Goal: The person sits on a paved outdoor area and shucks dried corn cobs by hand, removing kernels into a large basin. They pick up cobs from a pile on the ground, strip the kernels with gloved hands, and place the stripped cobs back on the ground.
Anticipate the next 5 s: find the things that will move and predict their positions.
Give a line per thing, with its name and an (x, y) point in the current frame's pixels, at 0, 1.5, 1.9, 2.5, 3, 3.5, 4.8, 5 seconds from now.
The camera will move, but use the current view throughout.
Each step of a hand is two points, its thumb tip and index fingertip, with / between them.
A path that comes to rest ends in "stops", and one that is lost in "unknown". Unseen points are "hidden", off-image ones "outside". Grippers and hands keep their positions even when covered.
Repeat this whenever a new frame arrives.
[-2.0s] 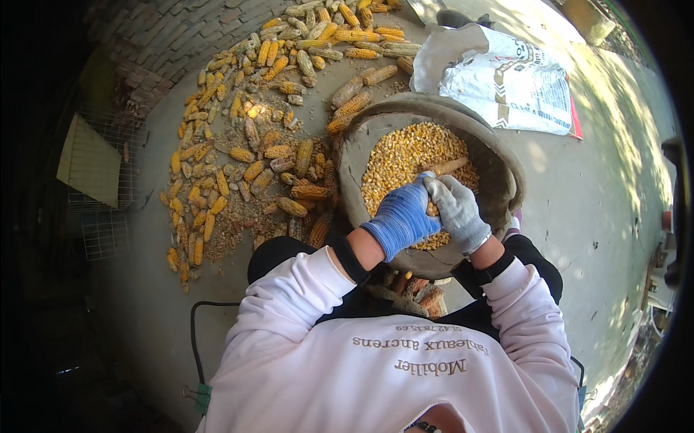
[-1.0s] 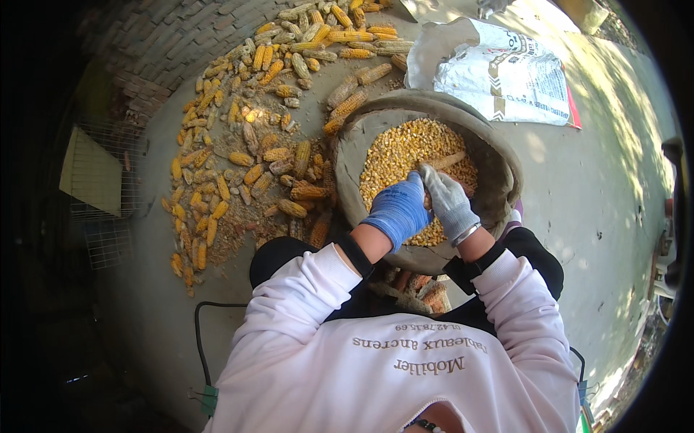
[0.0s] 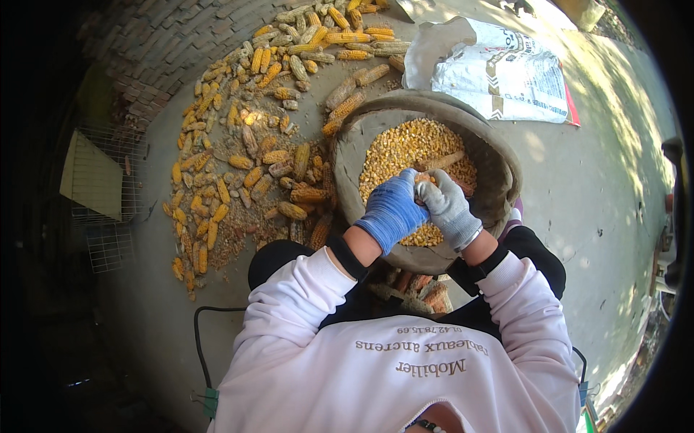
left hand: (428, 211)/(414, 180) (441, 217)/(414, 186) (438, 207)/(416, 167) (435, 209)/(414, 176) (435, 209)/(417, 178) (436, 211)/(421, 174) (439, 210)/(420, 177) (444, 204)/(423, 168)
right hand: (416, 180)/(419, 179) (435, 163)/(421, 175) (433, 163)/(419, 168) (431, 168)/(423, 170) (425, 172)/(420, 175) (430, 171)/(427, 173) (431, 174)/(427, 169) (436, 180)/(433, 157)

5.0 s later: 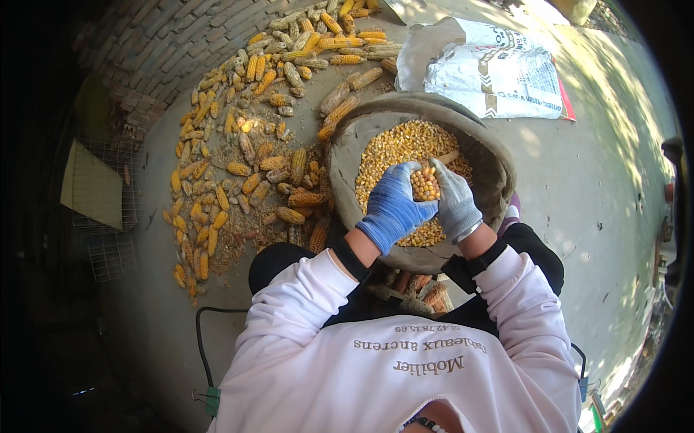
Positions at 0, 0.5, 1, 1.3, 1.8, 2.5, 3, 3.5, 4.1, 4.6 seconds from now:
left hand: (438, 204)/(416, 168) (430, 208)/(412, 180) (431, 208)/(416, 175) (432, 204)/(411, 167) (431, 212)/(415, 177) (434, 209)/(412, 171) (431, 215)/(422, 180) (431, 216)/(419, 181) (430, 207)/(416, 177) (430, 206)/(418, 171)
right hand: (430, 180)/(426, 158) (423, 175)/(421, 164) (422, 170)/(416, 179) (437, 159)/(417, 171) (425, 172)/(417, 173) (430, 165)/(417, 170) (428, 167)/(418, 177) (427, 178)/(424, 162) (428, 165)/(416, 174) (427, 169)/(424, 186)

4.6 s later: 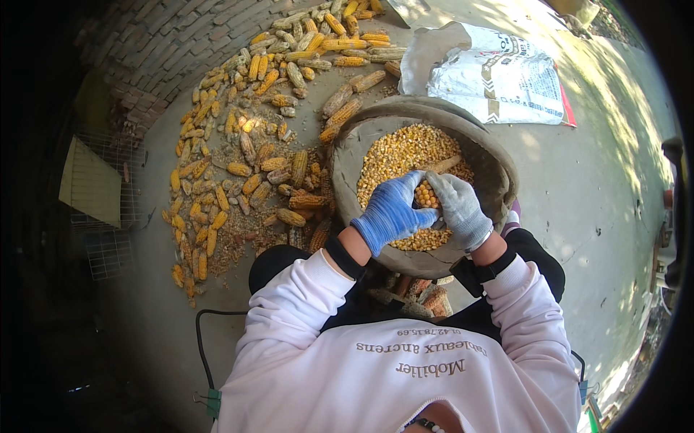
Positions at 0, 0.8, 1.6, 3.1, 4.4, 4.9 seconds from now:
long reddish corn cob: (426, 196) (428, 193) (427, 188) (414, 191) (437, 183) (443, 173)
left hand: (434, 211)/(422, 176) (432, 208)/(420, 174) (439, 209)/(419, 172) (430, 203)/(423, 182) (256, 190)/(257, 188) (305, 198)/(309, 198)
right hand: (431, 174)/(427, 191) (434, 167)/(426, 179) (435, 170)/(421, 174) (440, 167)/(434, 166) (445, 191)/(449, 191) (423, 176)/(430, 171)

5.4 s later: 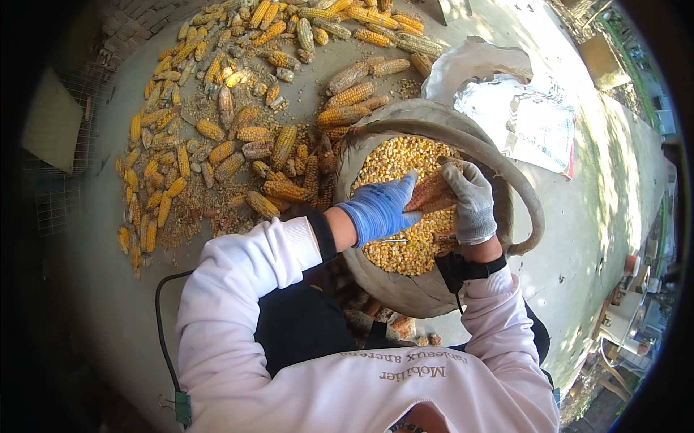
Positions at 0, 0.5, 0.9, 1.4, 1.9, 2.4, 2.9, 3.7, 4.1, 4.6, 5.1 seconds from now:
long reddish corn cob: (425, 192) (400, 214) (277, 244) (315, 245) stops
tan stripped corn cob: (438, 202) (404, 210) (404, 210) (404, 210) (404, 210) (404, 210) (404, 210) (404, 210) (404, 210) (433, 202) (547, 283)
yellow ear of corn: (286, 191) (286, 191) (286, 191) (286, 191) (286, 191) (286, 191) (238, 190) (234, 201) (240, 212) (296, 192) (475, 277)
left hand: (421, 216)/(409, 173) (402, 219)/(415, 213) (289, 248)/(296, 235) (305, 215)/(306, 195) (294, 182)/(295, 160) (316, 186)/(315, 163) (237, 191)/(231, 182) (236, 206)/(226, 198) (245, 219)/(232, 210) (297, 199)/(303, 176) (447, 280)/(443, 216)
right hand: (449, 169)/(445, 167) (454, 187)/(451, 178) (422, 221)/(432, 205) (415, 219)/(434, 195) (418, 225)/(424, 201) (526, 181)/(537, 141) (531, 205)/(531, 208) (483, 229)/(481, 204) (442, 212)/(452, 206) (444, 212)/(446, 190) (528, 295)/(525, 229)

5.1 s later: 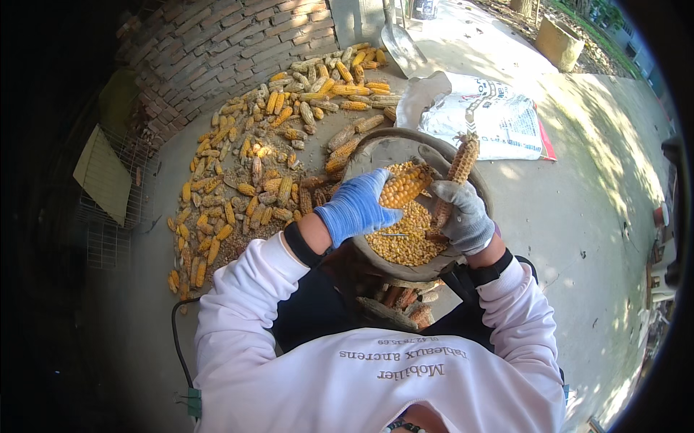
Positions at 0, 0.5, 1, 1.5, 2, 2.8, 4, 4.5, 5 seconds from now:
tan stripped corn cob: (457, 179) (426, 172) (433, 163) (434, 166) (436, 166) (438, 167) (433, 170) (434, 175) (444, 183)
yellow ear of corn: (399, 189) (404, 206) (403, 202) (412, 204) (404, 200) (407, 198) (413, 203) (403, 206) (408, 181)
left hand: (399, 213)/(385, 177) (418, 226)/(408, 215) (413, 215)/(411, 209) (420, 224)/(400, 206) (414, 213)/(417, 220) (419, 217)/(410, 212) (421, 220)/(410, 207) (413, 219)/(414, 213) (402, 184)/(409, 195)
right hand: (442, 189)/(429, 158) (409, 179)/(406, 172) (418, 169)/(414, 171) (420, 178)/(417, 169) (420, 178)/(414, 171) (421, 176)/(419, 165) (414, 185)/(411, 171) (418, 185)/(422, 172) (427, 188)/(431, 175)

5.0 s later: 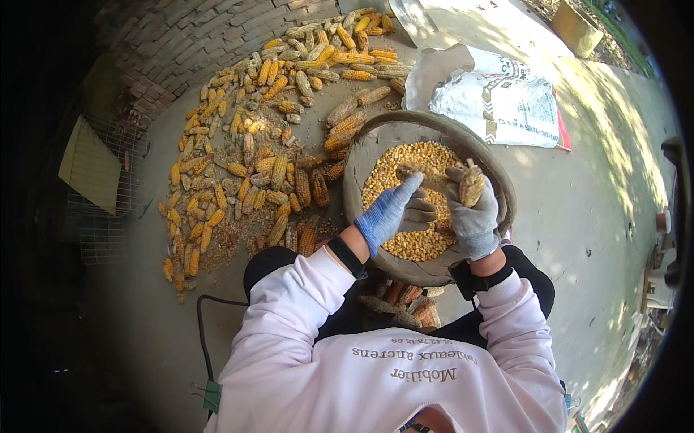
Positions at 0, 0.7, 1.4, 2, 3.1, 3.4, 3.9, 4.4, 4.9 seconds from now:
tan stripped corn cob: (471, 189) (467, 180) (463, 166) (466, 165) (465, 169) (465, 171) (487, 169) (445, 192) (412, 182)
yellow ear of corn: (426, 180) (422, 198) (419, 199) (424, 204) (424, 208) (428, 211) (414, 285) (421, 290) hidden
left hand: (417, 179)/(423, 190) (434, 206)/(427, 204) (423, 205)/(426, 213) (428, 217)/(426, 222) (427, 232)/(430, 233) (437, 225)/(438, 239) (407, 292)/(393, 277) (325, 161)/(314, 161) (316, 177)/(307, 175)
right hand: (447, 187)/(452, 171) (454, 174)/(444, 163) (448, 161)/(436, 151) (447, 165)/(438, 166) (450, 173)/(429, 174) (438, 174)/(435, 165) (466, 173)/(463, 164) (436, 205)/(440, 203) (405, 193)/(410, 183)

